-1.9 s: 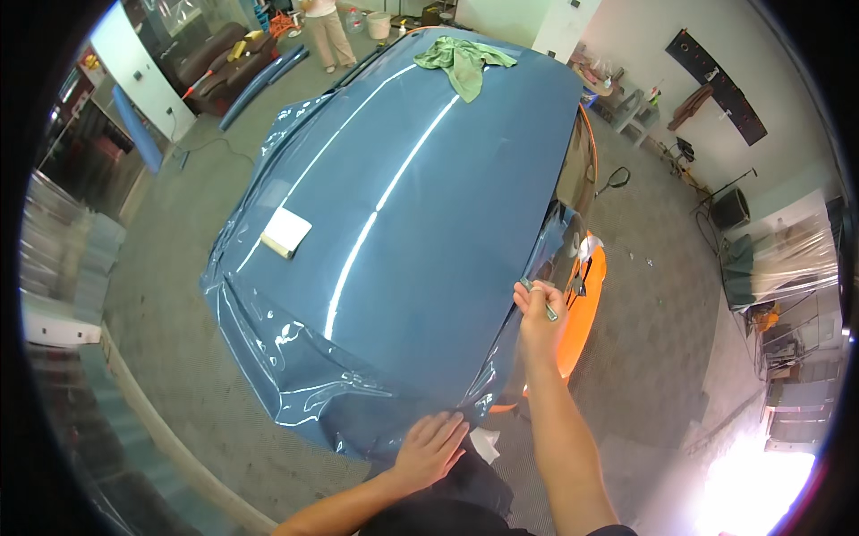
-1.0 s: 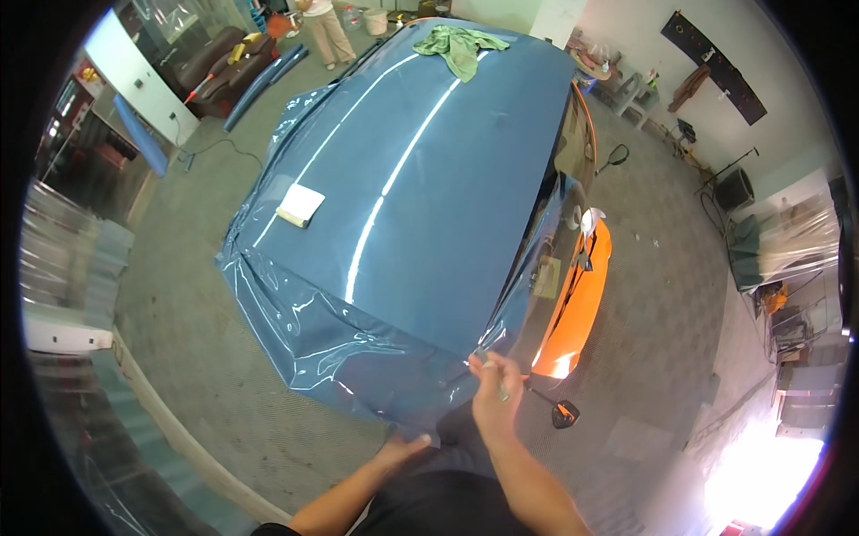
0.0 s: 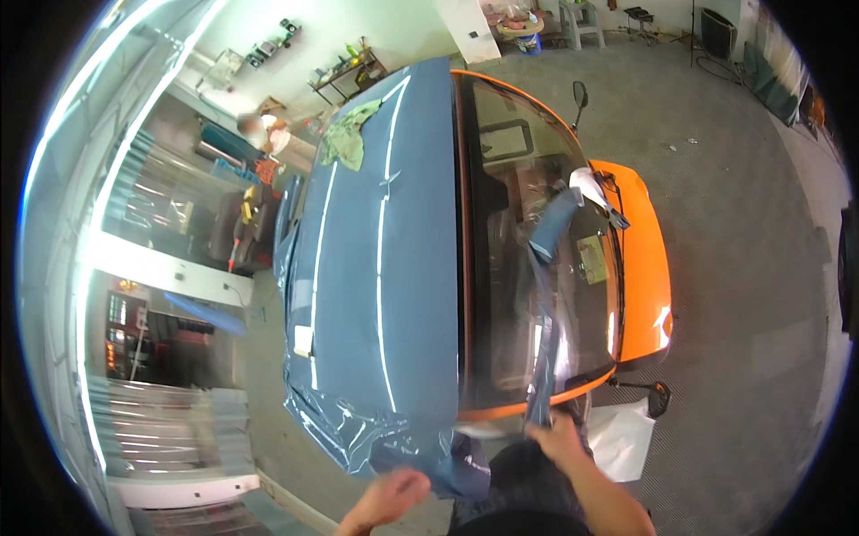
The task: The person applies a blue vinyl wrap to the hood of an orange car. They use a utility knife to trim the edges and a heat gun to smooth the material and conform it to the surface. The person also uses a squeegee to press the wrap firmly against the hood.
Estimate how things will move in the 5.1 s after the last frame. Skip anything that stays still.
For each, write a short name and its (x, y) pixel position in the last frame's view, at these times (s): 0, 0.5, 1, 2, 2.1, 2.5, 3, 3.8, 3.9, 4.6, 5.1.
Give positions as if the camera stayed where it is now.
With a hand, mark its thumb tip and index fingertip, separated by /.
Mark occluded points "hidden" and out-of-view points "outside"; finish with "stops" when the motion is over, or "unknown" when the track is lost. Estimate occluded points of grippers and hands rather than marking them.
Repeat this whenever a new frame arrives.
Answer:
silver utility knife: (536, 434) (547, 438) (564, 427) (594, 403) hidden hidden hidden hidden hidden hidden (592, 270)
long strip of blue vinyl: (545, 322) (598, 341) (591, 333) (591, 364) (583, 374) (577, 385) (577, 434) (579, 395) (589, 391) (606, 380) hidden
left hand: (427, 487)/(425, 482) (441, 195)/(422, 190) (436, 133)/(416, 137) (442, 353)/(424, 338) (442, 405)/(431, 391) (436, 439)/(429, 420) (439, 443)/(429, 427) (438, 418)/(424, 405) (439, 417)/(427, 410) (442, 414)/(434, 409) (462, 257)/(440, 220)
right hand: (527, 426)/(531, 425) (527, 432)/(526, 444) (537, 436)/(533, 437) (582, 397)/(583, 407) (573, 418)/(579, 422) (575, 436)/(583, 435) (545, 503)/(555, 500) (453, 463)/(459, 429) (446, 448)/(446, 425) (488, 472)/(484, 462) (587, 259)/(576, 257)

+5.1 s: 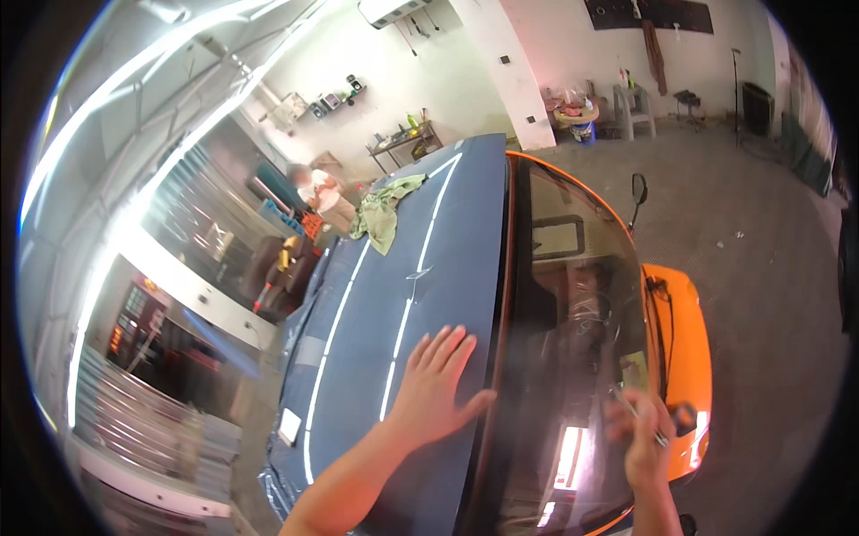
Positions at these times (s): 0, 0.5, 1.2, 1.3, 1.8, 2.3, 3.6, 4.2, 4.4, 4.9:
silver utility knife: (642, 419) (553, 248) (550, 231) (550, 232) (551, 234) (553, 243) (552, 379) (505, 525) outside outside
left hand: (488, 389)/(468, 340) (496, 380)/(488, 332) (502, 382)/(497, 337) (502, 381)/(496, 337) (504, 381)/(496, 334) (499, 372)/(495, 331) (501, 367)/(500, 329) (484, 350)/(492, 326) (482, 346)/(491, 321) (475, 337)/(488, 316)
right hand: (639, 408)/(625, 402) (531, 236)/(534, 235) (528, 222)/(533, 229) (528, 222)/(533, 230) (530, 228)/(533, 234) (530, 236)/(535, 242) (529, 353)/(535, 352) (502, 503)/(508, 491) outside/(499, 523) outside

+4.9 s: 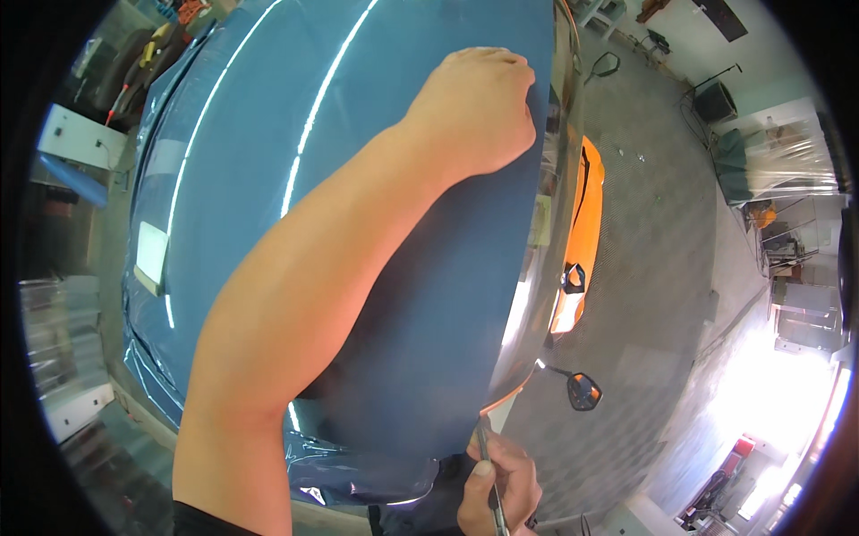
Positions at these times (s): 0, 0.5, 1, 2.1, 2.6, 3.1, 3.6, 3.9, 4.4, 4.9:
silver utility knife: (491, 482) (516, 504) (556, 465) hidden hidden (585, 398) (466, 328) (144, 274) (143, 240) (144, 239)
left hand: (505, 99)/(519, 81) (499, 131)/(515, 87) (420, 452)/(436, 371) (497, 4)/outside (483, 25)/outside (447, 388)/(421, 340) (209, 327)/(170, 315) (198, 309)/(171, 299) (163, 285)/(151, 282) (165, 283)/(152, 282)
right hand: (484, 461)/(497, 435) (510, 530)/(519, 508) (562, 487)/(555, 471) unknown

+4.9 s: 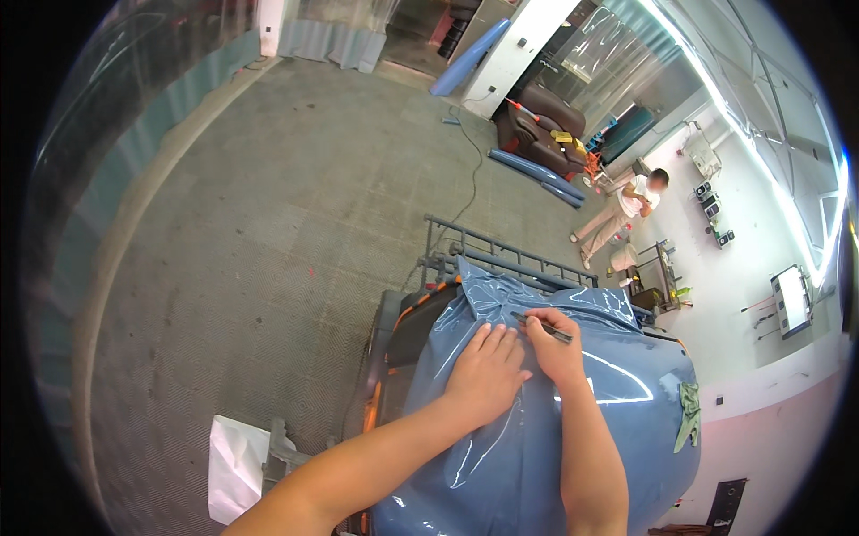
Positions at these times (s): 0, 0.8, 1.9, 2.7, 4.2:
silver utility knife: (548, 328) (546, 325) (556, 417) outside outside
large blue vinyl wrap sheet: (537, 402) (537, 402) (545, 421) (542, 441) (542, 413)
left hand: (527, 373)/(516, 339) (529, 374)/(518, 340) (395, 506)/(398, 495) (382, 497)/(390, 484) outside
right hand: (531, 319)/(527, 315) (528, 319)/(525, 315) (540, 407)/(537, 400) outside outside

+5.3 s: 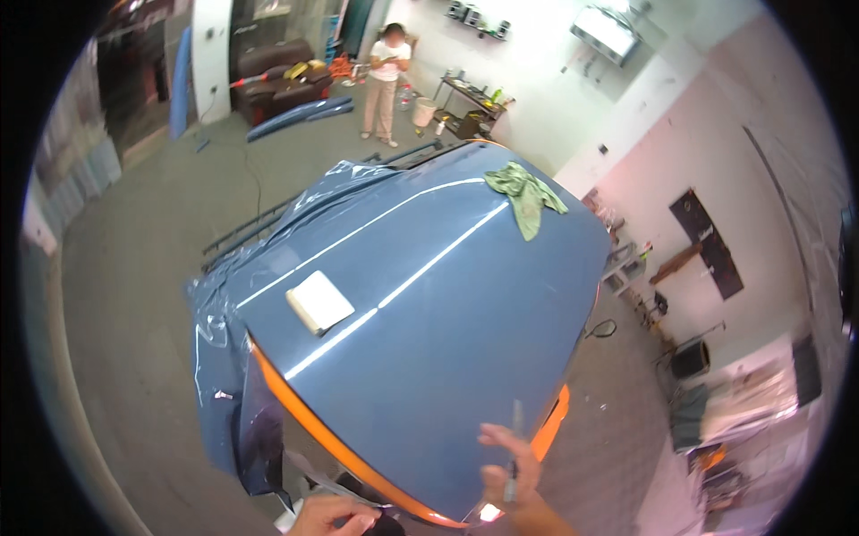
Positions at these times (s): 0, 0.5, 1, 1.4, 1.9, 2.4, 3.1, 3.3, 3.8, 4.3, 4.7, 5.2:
silver utility knife: (514, 452) (578, 472) (583, 345) (567, 328) (571, 309) (583, 304) (583, 311) (581, 311) (571, 314) (563, 313) (583, 326) (573, 307)
left hand: (369, 516)/(373, 512) (526, 305)/(532, 286) (531, 303)/(538, 296) (530, 299)/(534, 295) (530, 306)/(539, 297) (533, 300)/(538, 287) (511, 277)/(526, 267) (511, 285)/(528, 281) (527, 299)/(538, 291) (521, 271)/(526, 264) (514, 310)/(520, 292) (534, 311)/(540, 300)
right hand: (479, 464)/(496, 435) (579, 473)/(582, 468) (596, 362)/(585, 354) (562, 331)/(567, 323) (576, 325)/(576, 316) (578, 323)/(588, 305) (605, 304)/(577, 297) (598, 299)/(574, 297) (565, 307)/(563, 300) (539, 320)/(561, 301) (567, 317)/(575, 307) (561, 300)/(559, 291)

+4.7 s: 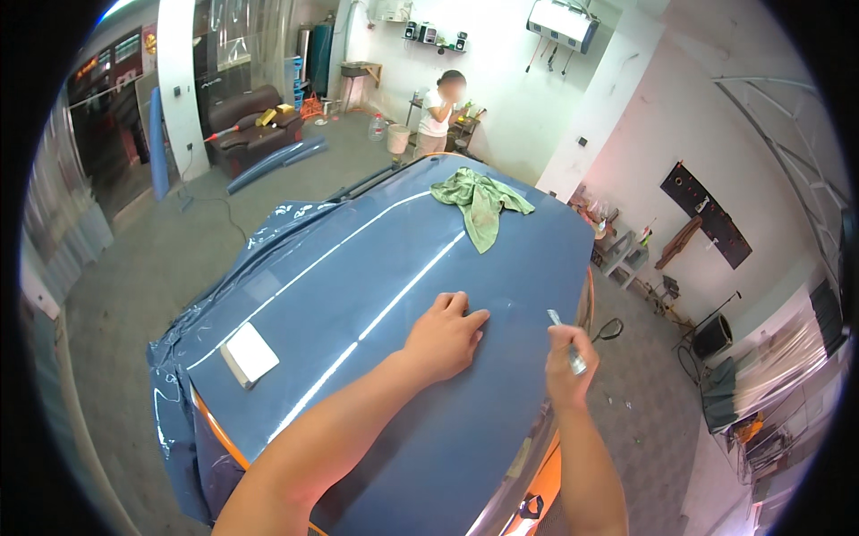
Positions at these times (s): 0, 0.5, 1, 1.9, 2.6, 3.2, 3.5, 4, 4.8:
silver utility knife: (566, 342) (552, 320) (553, 309) (554, 312) (552, 336) (549, 343) (550, 344) (528, 343) (522, 337)
left hand: (477, 336)/(484, 314) (502, 334)/(509, 319) (502, 333)/(508, 319) (503, 338)/(510, 320) (508, 337)/(511, 320) (508, 335)/(511, 321) (507, 333)/(508, 320) (492, 322)/(498, 314) (493, 328)/(500, 317)
right hand: (543, 335)/(555, 320) (536, 315)/(533, 304) (536, 312)/(529, 309) (538, 313)/(533, 309) (534, 326)/(533, 320) (531, 329)/(534, 327) (532, 328)/(534, 329) (515, 327)/(524, 324) (514, 322)/(519, 322)

